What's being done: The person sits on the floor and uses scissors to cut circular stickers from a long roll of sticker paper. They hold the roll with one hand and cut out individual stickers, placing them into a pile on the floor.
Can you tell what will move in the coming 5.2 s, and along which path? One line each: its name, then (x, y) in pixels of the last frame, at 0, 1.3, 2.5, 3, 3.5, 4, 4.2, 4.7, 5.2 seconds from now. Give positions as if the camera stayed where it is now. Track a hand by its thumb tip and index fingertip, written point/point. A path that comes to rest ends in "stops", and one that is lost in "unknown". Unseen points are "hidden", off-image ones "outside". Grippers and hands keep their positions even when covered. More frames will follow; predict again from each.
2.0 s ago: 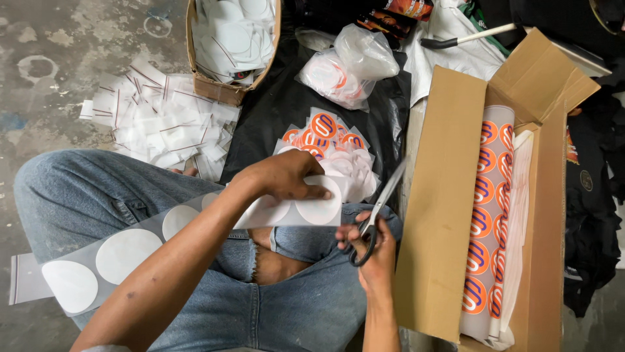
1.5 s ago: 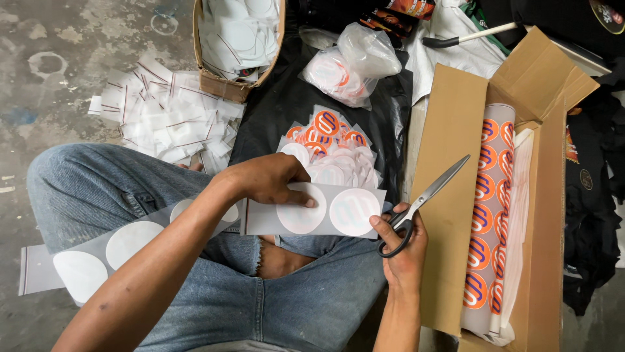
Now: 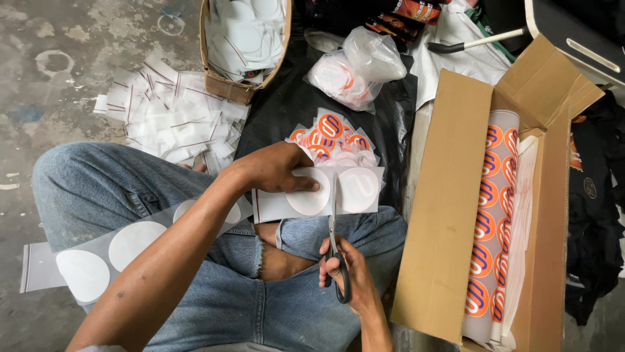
black-handled scissors: (334, 238) (423, 222) (335, 227) (351, 202) (333, 305) (312, 350) (312, 346) (323, 284) (246, 179)
short strip of round stickers: (314, 194) (352, 208) (329, 178) (259, 111) hidden hidden hidden hidden hidden
long strip of round stickers: (139, 245) (139, 245) (139, 245) (139, 245) (162, 255) (251, 330) (241, 307) (153, 232) (92, 181)
left hand: (316, 188)/(295, 181) (323, 203)/(318, 201) (333, 182)/(319, 189) (262, 121)/(245, 118) (222, 216)/(219, 207) (284, 263)/(273, 275) (279, 231)/(263, 242) (196, 173)/(192, 184) (137, 116)/(140, 136)
right hand: (326, 259)/(320, 254) (382, 225)/(404, 221) (322, 244)/(320, 241) (330, 211)/(340, 208) (324, 334)/(338, 317) outside outside (347, 322)/(308, 286) (243, 205)/(238, 199)

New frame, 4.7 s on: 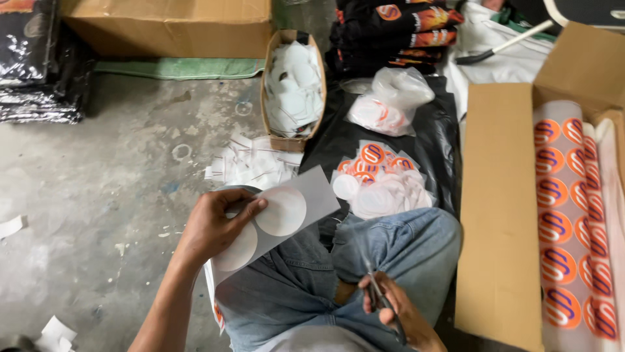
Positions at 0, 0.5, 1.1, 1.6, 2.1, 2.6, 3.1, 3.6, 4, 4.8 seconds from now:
black-handled scissors: (374, 284) (297, 203) (297, 187) (284, 183) (335, 151) (380, 225) (377, 208) (381, 215) (389, 207) (380, 221)
long strip of round stickers: (244, 240) (199, 206) (203, 192) (188, 199) (237, 203) (279, 187) (290, 197) (279, 202) (278, 203) (306, 173)
left hand: (264, 201)/(263, 209) (230, 174)/(232, 185) (230, 167)/(231, 181) (217, 171)/(219, 184) (271, 182)/(270, 183) (337, 161)/(322, 171) (354, 174)/(338, 181) (353, 176)/(339, 183) (357, 180)/(334, 179) (347, 164)/(329, 170)
right hand: (396, 312)/(364, 288) (296, 220)/(295, 219) (291, 212)/(297, 204) (280, 209)/(287, 198) (317, 182)/(327, 164) (392, 241)/(370, 240) (386, 226)/(370, 228) (372, 241)/(376, 234) (378, 230)/(381, 222) (384, 249)/(368, 233)

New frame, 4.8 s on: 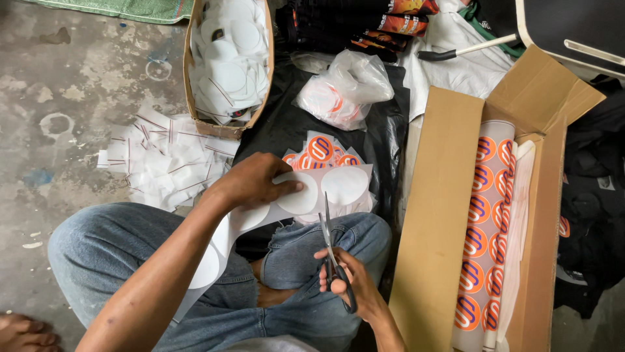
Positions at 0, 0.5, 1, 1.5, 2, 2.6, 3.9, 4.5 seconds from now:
black-handled scissors: (330, 252) (328, 239) (329, 238) (358, 212) (349, 264) (328, 243) (329, 235) (402, 202)
long strip of round stickers: (249, 215) (252, 219) (246, 219) (263, 232) (282, 186) (282, 203) (256, 215) (294, 209)
left hand: (300, 187)/(278, 191) (306, 193)/(282, 194) (304, 195)/(282, 196) (314, 219)/(301, 210) (288, 179)/(253, 177) (294, 191)/(270, 192) (294, 196)/(263, 189) (278, 205)/(267, 203)
right hand: (333, 288)/(316, 262) (329, 270)/(315, 250) (321, 267)/(320, 253) (329, 238)/(342, 221) (355, 296)/(333, 265) (332, 281)/(314, 254) (318, 260)/(322, 253) (367, 224)/(380, 210)

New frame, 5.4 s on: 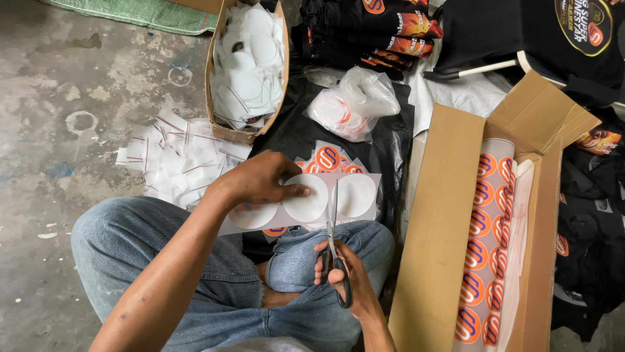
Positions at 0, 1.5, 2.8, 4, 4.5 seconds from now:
black-handled scissors: (332, 242) (385, 209) (325, 238) (393, 205) (316, 254)
long strip of round stickers: (301, 200) (297, 225) (280, 197) (326, 187) (284, 179)
left hand: (308, 192)/(282, 191) (309, 224)/(289, 215) (296, 191)/(276, 189) (300, 189)/(297, 197) (268, 184)/(267, 186)
right hand: (337, 277)/(315, 251) (349, 228)/(366, 215) (312, 264)/(314, 256) (370, 222)/(373, 210) (316, 274)/(301, 267)

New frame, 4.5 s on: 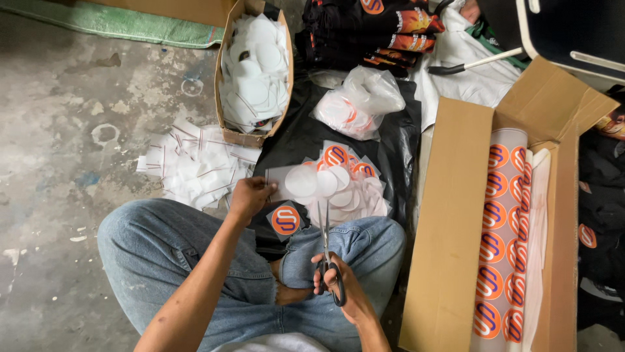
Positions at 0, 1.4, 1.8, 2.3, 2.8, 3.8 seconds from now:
black-handled scissors: (326, 252) (333, 237) (349, 230) (367, 248) (367, 261) outside
long strip of round stickers: (293, 182) (323, 202) (303, 199) hidden hidden hidden
single orange logo sticker: (285, 219) (285, 219) (285, 219) (289, 220) (328, 187) (335, 222)
left hand: (278, 187)/(278, 190) (327, 205)/(322, 210) (304, 192)/(302, 195) (289, 240)/(279, 209) (327, 218)/(323, 184) outside/(17, 279)
right hand: (326, 270)/(312, 265) (326, 255)/(321, 251) (331, 240)/(337, 239) (347, 272)/(368, 256) (345, 284)/(368, 271) outside

